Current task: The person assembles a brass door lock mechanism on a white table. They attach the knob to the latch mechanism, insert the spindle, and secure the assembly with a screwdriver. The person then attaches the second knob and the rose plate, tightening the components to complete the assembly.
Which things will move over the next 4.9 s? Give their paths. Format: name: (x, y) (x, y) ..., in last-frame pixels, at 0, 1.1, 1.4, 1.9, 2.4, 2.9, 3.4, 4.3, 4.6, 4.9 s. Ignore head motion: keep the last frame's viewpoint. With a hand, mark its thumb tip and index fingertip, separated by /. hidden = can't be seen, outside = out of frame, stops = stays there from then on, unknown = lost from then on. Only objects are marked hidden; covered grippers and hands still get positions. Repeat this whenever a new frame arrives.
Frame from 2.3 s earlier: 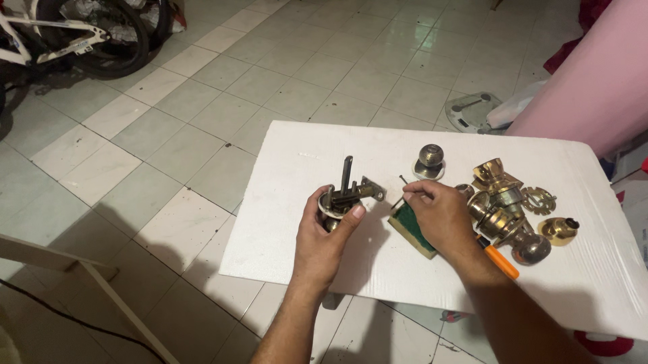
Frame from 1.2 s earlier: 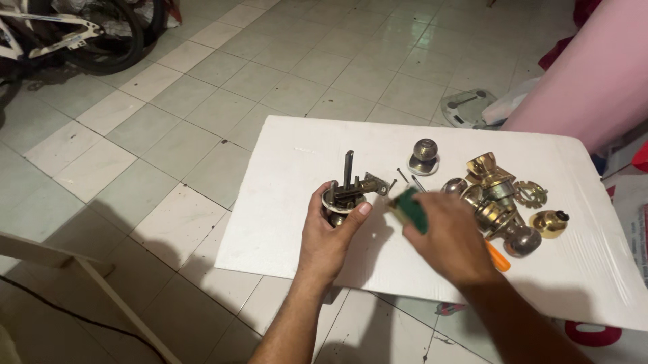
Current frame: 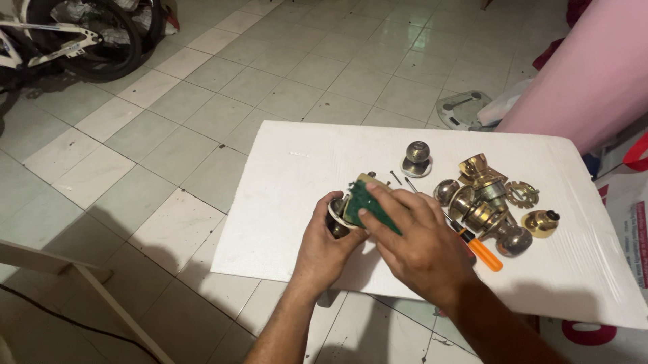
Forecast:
brass knob with spindle and latch: (339, 215) (339, 214) (340, 215) (349, 218) (366, 222) (365, 212) (359, 210) stops
green and yellow sponge: (369, 205) (370, 199) (362, 207) (365, 205) (380, 195) (433, 159) (434, 175) (406, 233) stops
left hand: (369, 227)/(343, 192) (366, 228)/(339, 198) (368, 232)/(349, 194) (376, 235)/(361, 197) (377, 245)/(366, 195) (378, 237)/(352, 192) (377, 229)/(346, 191) (362, 213)/(366, 202) (368, 214)/(369, 208) (360, 210)/(366, 212)
right hand: (373, 238)/(366, 207) (375, 233)/(355, 213) (368, 239)/(351, 220) (368, 237)/(358, 218) (387, 218)/(374, 204) (436, 186)/(432, 152) (432, 197)/(433, 169) (417, 200)/(390, 188) (418, 203)/(395, 185) (418, 215)/(397, 199)

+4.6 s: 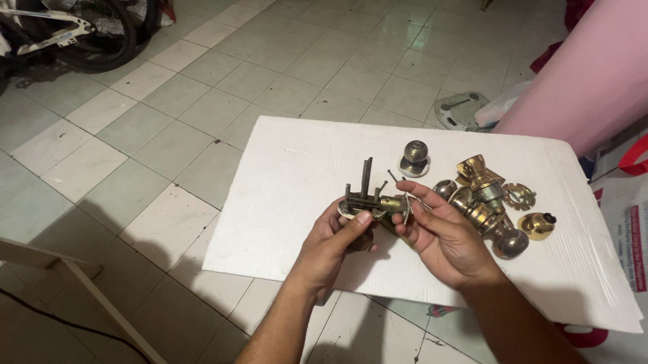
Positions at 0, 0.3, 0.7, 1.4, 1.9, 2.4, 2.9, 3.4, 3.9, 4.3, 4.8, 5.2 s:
brass knob with spindle and latch: (366, 207) (361, 206) (364, 206) (359, 199) (366, 202) (374, 205) (356, 193) (359, 196) (353, 196) stops
left hand: (369, 214)/(369, 208) (360, 209)/(366, 211) (367, 210)/(372, 213) (362, 202)/(362, 198) (372, 207)/(365, 198) (381, 211)/(382, 205) (364, 199)/(356, 187) (368, 204)/(364, 201) (366, 199)/(364, 205) (366, 202)/(366, 206) (359, 199)/(360, 201) (363, 204)/(365, 208)
right hand: (419, 203)/(396, 185) (419, 216)/(397, 199) (415, 222)/(398, 206) (375, 248)/(376, 225) (416, 203)/(410, 184) (416, 199)/(399, 183) (359, 240)/(358, 219) (359, 239)/(361, 213) (362, 236)/(357, 219) (383, 224)/(359, 225) (359, 237)/(365, 213) (376, 229)/(358, 233)

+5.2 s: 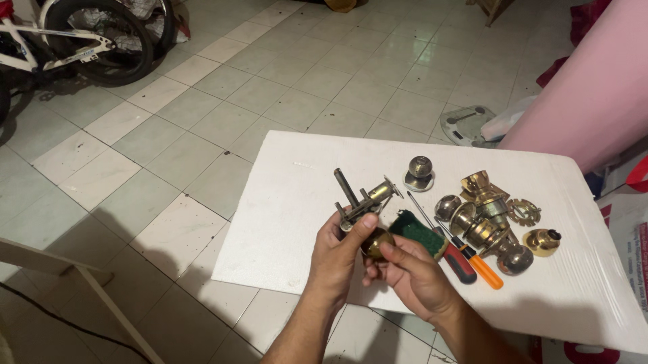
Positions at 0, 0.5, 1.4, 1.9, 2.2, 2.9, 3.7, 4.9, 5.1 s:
brass knob with spindle and latch: (360, 212) (351, 206) (349, 208) (353, 211) (353, 210) (371, 212) (355, 222) (350, 225) (347, 225)
left hand: (370, 218)/(372, 222) (354, 209)/(361, 209) (351, 215)/(357, 217) (355, 217)/(364, 217) (355, 216)/(364, 220) (369, 219)/(357, 201) (368, 228)/(365, 220) (365, 226)/(354, 225) (365, 223)/(364, 220)
right hand: (383, 242)/(365, 245) (361, 251)/(373, 220) (360, 249)/(360, 228) (357, 257)/(367, 230) (366, 250)/(356, 239) (378, 242)/(380, 227) (360, 259)/(371, 236) (357, 270)/(368, 240) (357, 265)/(357, 247)

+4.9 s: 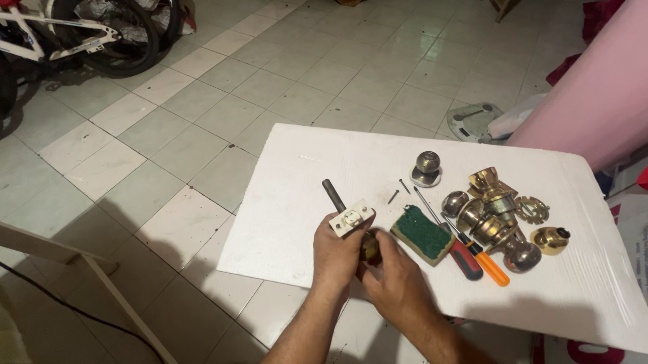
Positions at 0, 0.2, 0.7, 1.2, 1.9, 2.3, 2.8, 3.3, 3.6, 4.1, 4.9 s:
brass knob with spindle and latch: (352, 220) (350, 220) (350, 220) (349, 221) (349, 222) (351, 224) (358, 225) (362, 220) (366, 218) (371, 222) (362, 219)
left hand: (367, 221)/(356, 220) (368, 218)/(367, 216) (368, 216)/(361, 219) (372, 217)/(371, 226) (368, 220)/(358, 221) (373, 221)/(364, 221) (370, 229)/(353, 220) (376, 229)/(352, 212) (376, 230)/(386, 240) (379, 236)/(378, 249) (366, 234)/(362, 239)
right hand: (359, 265)/(371, 236) (359, 261)/(359, 243) (379, 235)/(355, 246) (364, 253)/(354, 260) (366, 253)/(354, 246) (361, 266)/(374, 244) (363, 265)/(372, 245) (363, 257)/(368, 243) (366, 257)/(366, 244) (392, 245)/(394, 205) (396, 229)/(401, 199)

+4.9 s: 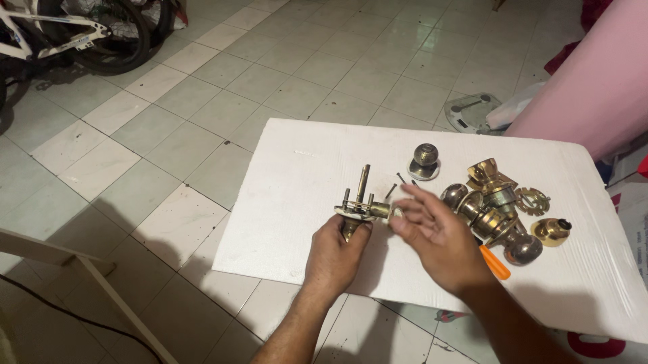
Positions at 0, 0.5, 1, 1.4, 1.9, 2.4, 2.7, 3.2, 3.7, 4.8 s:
dark brass knob with rose plate: (424, 161) (424, 161) (424, 161) (426, 162) (434, 155) (440, 189) (439, 196) (423, 189) (432, 193) (429, 187)
left hand: (365, 228)/(360, 233) (373, 216)/(376, 232) (361, 208)/(365, 225) (362, 203)/(364, 223) (362, 203)/(362, 220) (364, 210)/(362, 215) (360, 211)/(359, 218) (358, 220)/(352, 219) (366, 222)/(347, 212) (374, 227)/(361, 224)
right hand: (395, 223)/(400, 191) (405, 210)/(396, 199) (420, 202)/(418, 182) (425, 166)/(434, 138) (435, 162)/(441, 133) (473, 183)/(454, 173) (465, 186)/(443, 176) (452, 181)/(433, 167) (460, 177)/(436, 172) (459, 180)/(442, 161)

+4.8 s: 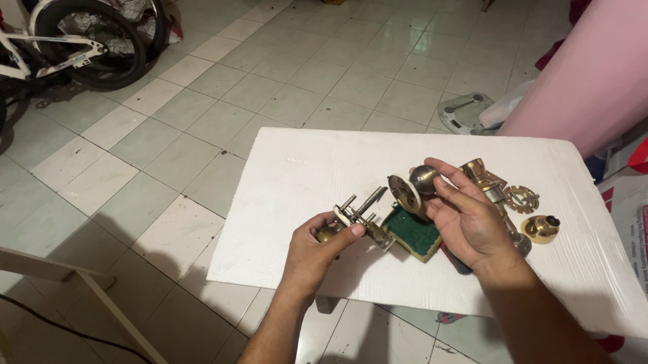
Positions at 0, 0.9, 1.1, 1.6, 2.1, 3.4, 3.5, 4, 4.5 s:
left hand: (362, 230)/(351, 228) (364, 235)/(354, 214) (366, 235)/(357, 222) (371, 239)/(358, 222) (370, 237)/(358, 219) (372, 240)/(352, 221) (371, 241)/(353, 221) (372, 240)/(354, 219) (371, 236)/(355, 213)
right hand: (443, 180)/(427, 162) (442, 180)/(426, 157) (443, 180)/(424, 158) (439, 178)/(421, 162) (446, 173)/(422, 168) (430, 179)/(409, 174) (430, 180)/(410, 172) (430, 186)/(418, 166) (428, 189)/(415, 165)

